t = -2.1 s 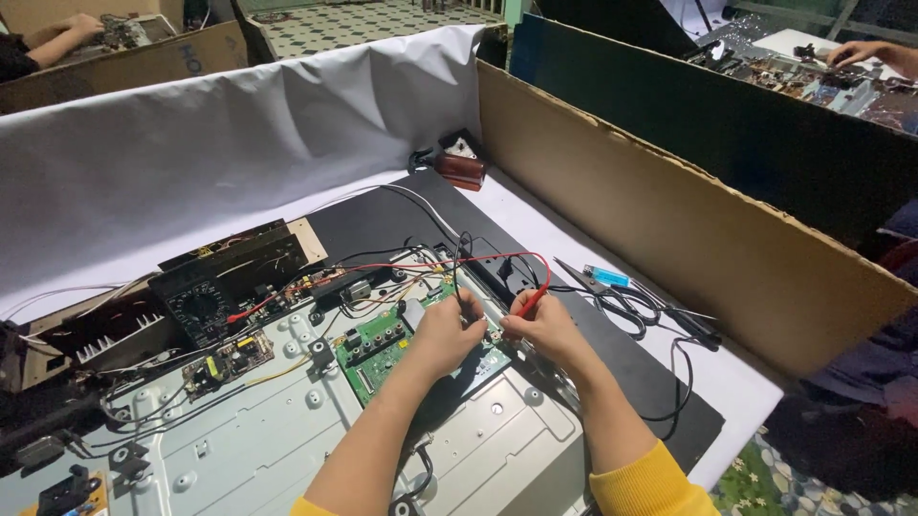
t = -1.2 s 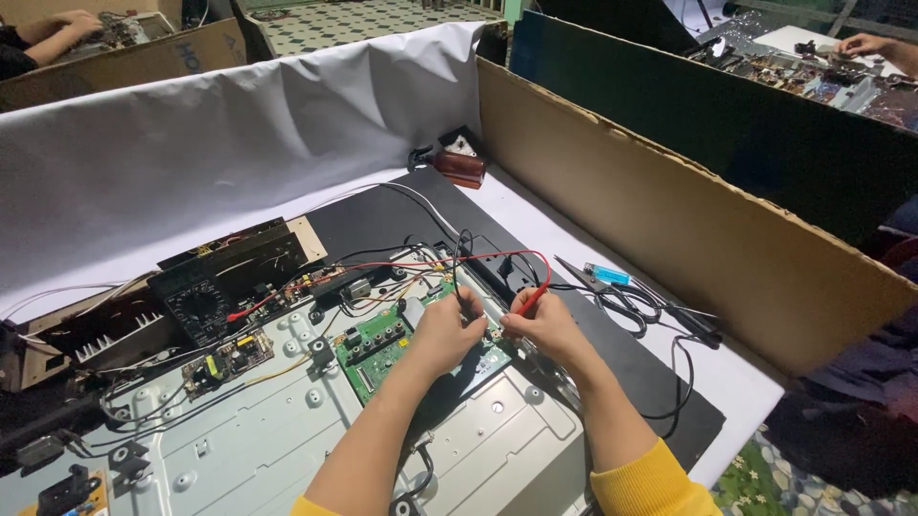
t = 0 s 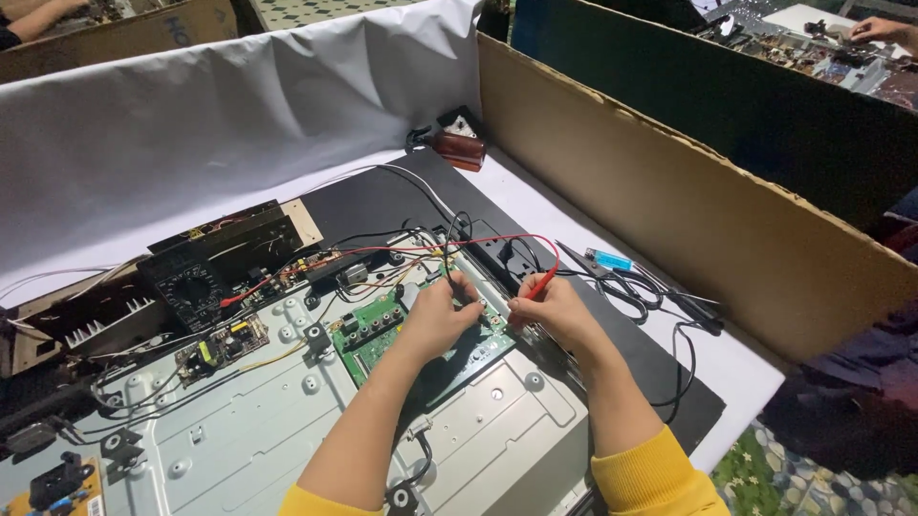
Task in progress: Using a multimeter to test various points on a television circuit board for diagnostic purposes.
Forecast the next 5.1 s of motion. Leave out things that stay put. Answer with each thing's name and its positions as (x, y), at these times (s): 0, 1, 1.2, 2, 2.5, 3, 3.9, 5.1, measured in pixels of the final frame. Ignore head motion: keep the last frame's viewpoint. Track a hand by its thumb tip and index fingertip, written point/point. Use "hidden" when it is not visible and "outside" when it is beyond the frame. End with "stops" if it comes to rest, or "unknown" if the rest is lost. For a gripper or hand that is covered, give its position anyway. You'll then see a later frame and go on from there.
right hand: (503, 306)/(513, 305) (496, 315)/(508, 310) (498, 316)/(508, 310) (493, 315)/(505, 311) (495, 317)/(505, 312) (497, 316)/(508, 310) (511, 318)/(519, 302) (505, 326)/(510, 314)

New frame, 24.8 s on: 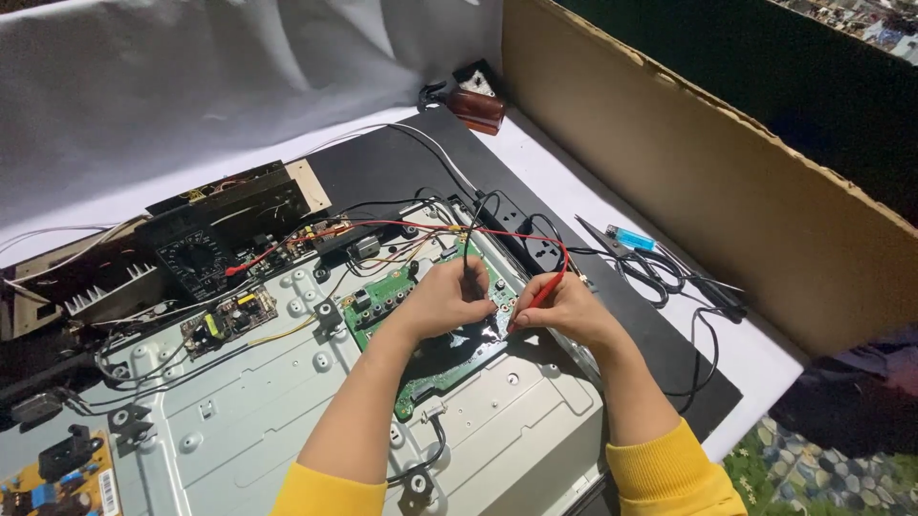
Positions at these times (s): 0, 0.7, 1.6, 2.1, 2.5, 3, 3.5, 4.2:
left hand: (490, 307)/(483, 293) (487, 306)/(482, 293) (488, 308)/(482, 295) (487, 308)/(481, 295) (487, 309)/(481, 295) (487, 304)/(482, 291) (484, 304)/(488, 282) (494, 305)/(488, 275)

